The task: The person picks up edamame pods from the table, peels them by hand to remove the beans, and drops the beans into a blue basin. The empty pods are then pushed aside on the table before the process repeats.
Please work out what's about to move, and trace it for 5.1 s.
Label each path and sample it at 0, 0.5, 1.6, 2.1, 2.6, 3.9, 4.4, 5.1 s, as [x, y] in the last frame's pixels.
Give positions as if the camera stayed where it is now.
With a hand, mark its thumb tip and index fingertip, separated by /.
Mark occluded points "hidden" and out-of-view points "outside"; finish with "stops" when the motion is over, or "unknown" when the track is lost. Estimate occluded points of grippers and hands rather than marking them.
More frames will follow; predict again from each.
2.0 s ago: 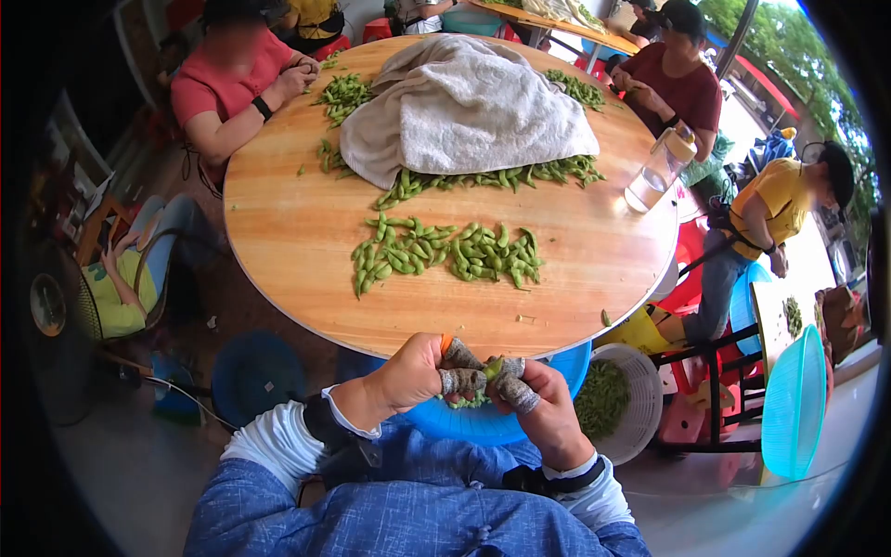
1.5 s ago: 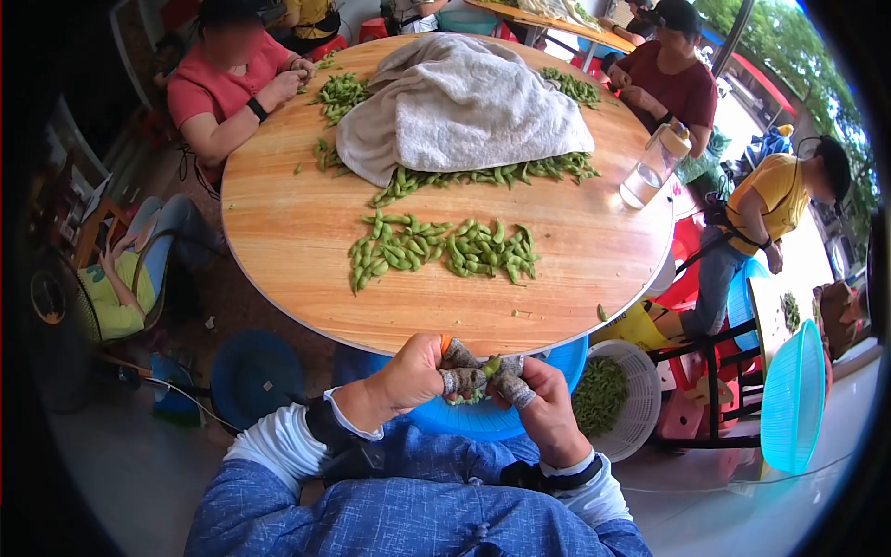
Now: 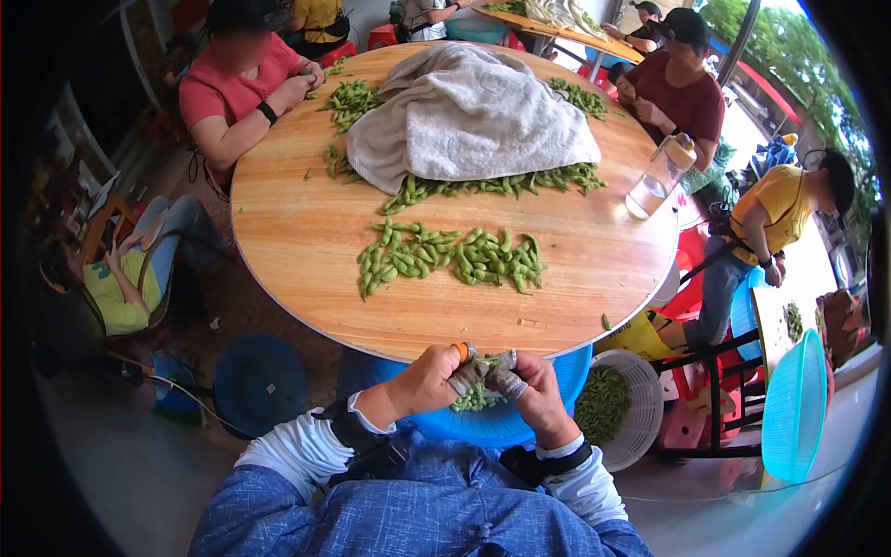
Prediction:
green edamame pod: hidden hidden [452, 342] [469, 355] [478, 372] [479, 384] [484, 382] [475, 381]
left hand: [480, 371]/[483, 369] [466, 390]/[476, 378] [485, 351]/[488, 339] [470, 335]/[486, 326] [481, 376]/[500, 341] [489, 372]/[499, 338] [491, 396]/[491, 372] [469, 388]/[481, 381]
right hand: [495, 374]/[485, 368] [488, 389]/[484, 381] [499, 361]/[502, 341] [502, 380]/[499, 361] [496, 389]/[487, 380] [489, 390]/[482, 374] [496, 390]/[485, 375] [484, 391]/[477, 384]

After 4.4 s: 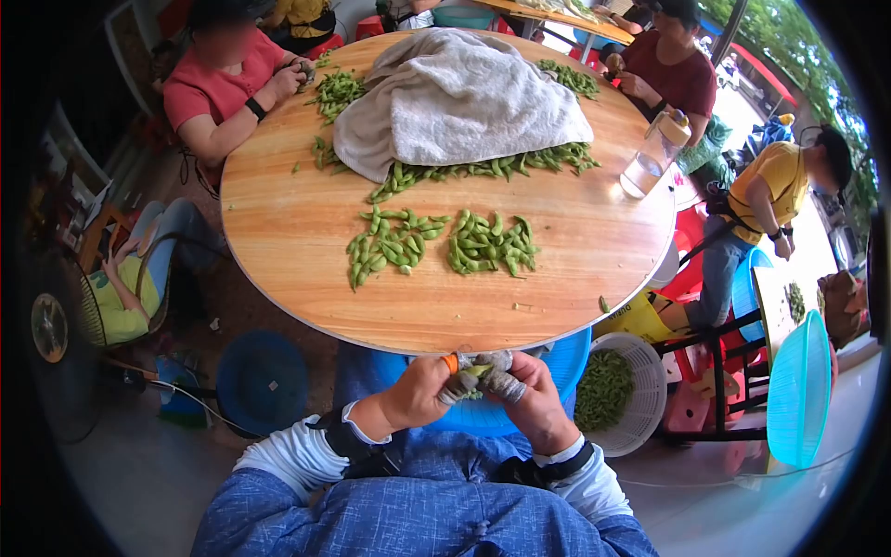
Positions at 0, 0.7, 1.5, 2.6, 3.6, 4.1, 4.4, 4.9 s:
green edamame pod: [476, 370] [469, 369] [604, 379] hidden hidden hidden hidden hidden
green edamame pod: hidden hidden hidden hidden hidden hidden [485, 324] [490, 356]
left hand: [483, 385]/[484, 359] [462, 377]/[475, 370] [398, 278]/[398, 266] [455, 267]/[447, 248] [442, 253]/[439, 242] [453, 266]/[447, 253] [477, 334]/[478, 327] [482, 362]/[478, 368]
right hand: [489, 378]/[477, 363] [478, 379]/[470, 372] [614, 381]/[612, 381] [614, 398]/[618, 392] [525, 366]/[525, 353] [522, 362]/[519, 348] [506, 351]/[501, 325] [506, 366]/[493, 357]

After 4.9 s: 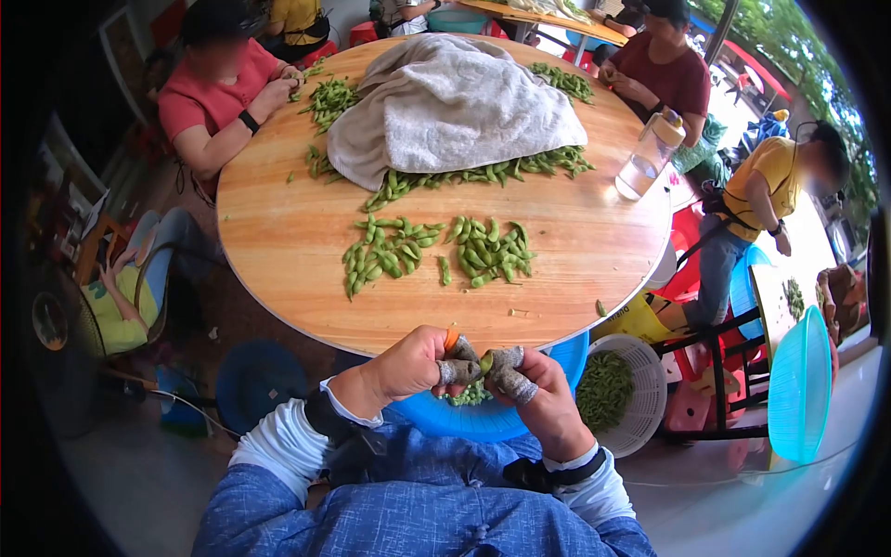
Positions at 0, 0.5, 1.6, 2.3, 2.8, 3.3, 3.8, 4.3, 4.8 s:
green edamame pod: [486, 363] [484, 374] [483, 366] [484, 364] [476, 374] [493, 366] [493, 369] [492, 374] [493, 381]
left hand: [478, 370]/[475, 376] [477, 375]/[474, 382] [475, 374]/[476, 366] [483, 376]/[480, 358] [474, 381]/[478, 372] [480, 399]/[491, 362] [461, 391]/[473, 367] [477, 413]/[487, 372] [454, 399]/[463, 386]
right hand: [502, 373]/[490, 364] [494, 377]/[486, 369] [492, 376]/[480, 363] [495, 371]/[487, 367] [489, 389]/[490, 383] [507, 371]/[497, 371] [499, 387]/[491, 374] [501, 393]/[490, 381] [495, 398]/[482, 375]

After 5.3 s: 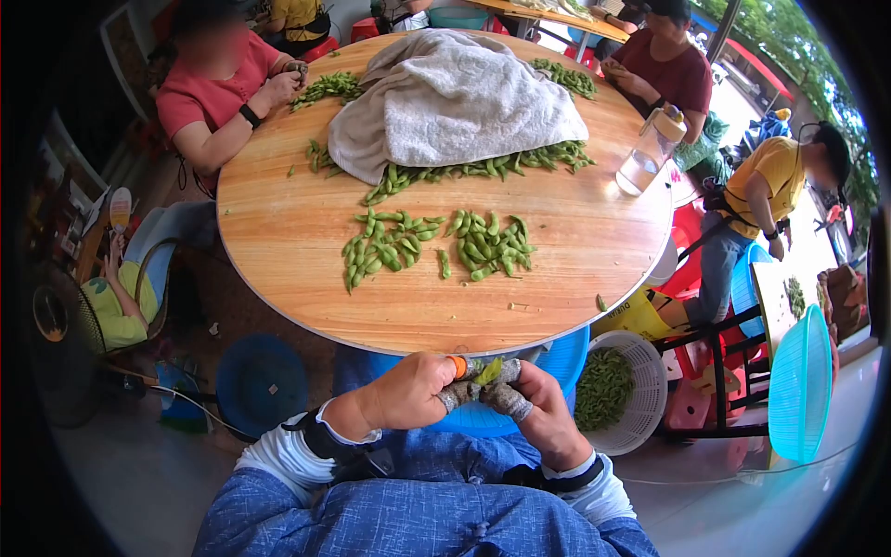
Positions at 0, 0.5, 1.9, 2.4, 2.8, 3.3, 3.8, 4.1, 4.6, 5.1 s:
green edamame pod: [489, 372] [486, 372] [468, 380] [579, 360] hidden hidden hidden hidden hidden hidden
left hand: [468, 392]/[489, 375] [471, 400]/[479, 391] [465, 379]/[474, 377] [475, 387]/[493, 383] [453, 276]/[459, 267] [456, 277]/[453, 268] [488, 375]/[488, 362] [487, 385]/[489, 368] [487, 382]/[492, 368] [480, 376]/[486, 360]
right hand: [496, 392]/[481, 370] [486, 388]/[478, 369] [484, 394]/[489, 385] [586, 370]/[581, 373] [641, 354]/[637, 348] [539, 348]/[529, 335] [515, 367]/[500, 358] [508, 375]/[496, 362] [514, 374]/[498, 359] [528, 363]/[511, 350]

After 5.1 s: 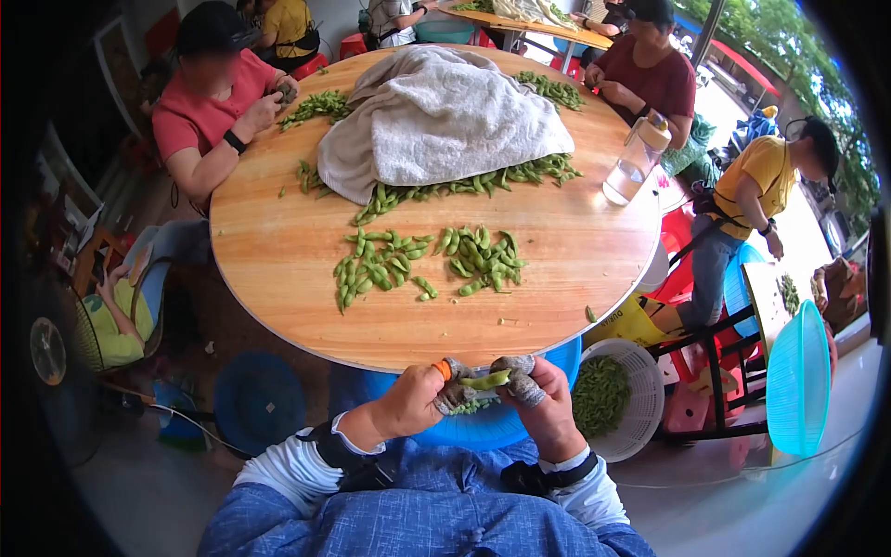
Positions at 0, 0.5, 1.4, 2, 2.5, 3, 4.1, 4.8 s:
green edamame pod: [486, 380] [482, 380] [486, 374] [460, 395] [476, 378] [477, 374] hidden hidden
left hand: [471, 391]/[477, 375] [451, 395]/[466, 370] [466, 392]/[480, 374] [460, 363]/[470, 375] [462, 370]/[473, 380] [475, 380]/[477, 381] [464, 389]/[459, 378] [429, 273]/[424, 269]
right hand: [517, 377]/[500, 365] [502, 386]/[483, 377] [489, 392]/[482, 374] [485, 400]/[476, 389] [480, 396]/[479, 383] [480, 391]/[476, 380] [608, 383]/[606, 379] [497, 370]/[496, 355]

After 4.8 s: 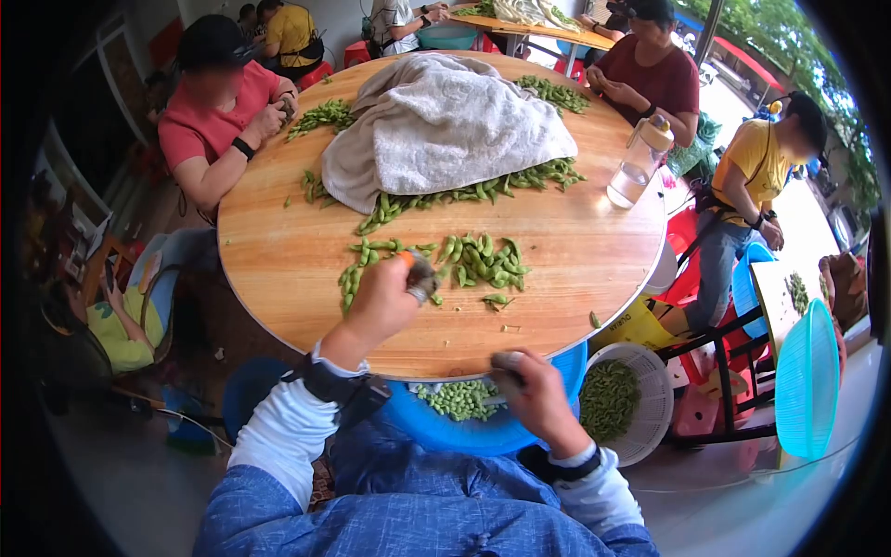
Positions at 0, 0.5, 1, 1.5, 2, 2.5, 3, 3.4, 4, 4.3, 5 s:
green edamame pod: hidden [425, 328] [473, 376] [484, 382] [480, 381] [483, 381] [481, 377] [480, 382] stops
left hand: [430, 281]/[425, 277] [414, 334]/[413, 332] [462, 379]/[457, 380] [472, 391]/[466, 389] [473, 394]/[468, 391] [458, 397]/[469, 376] [470, 393]/[473, 372] [470, 401]/[479, 377] [468, 409]/[478, 388] [452, 398]/[477, 376] [456, 397]/[480, 373]
right hand: [498, 376]/[496, 362] [473, 335]/[468, 324] [488, 392]/[476, 385] [492, 399]/[484, 388] [485, 397]/[479, 387] [486, 395]/[479, 382] [492, 395]/[481, 379] [489, 395]/[479, 379] [485, 408]/[478, 386] [483, 404]/[476, 380] [496, 398]/[481, 387]

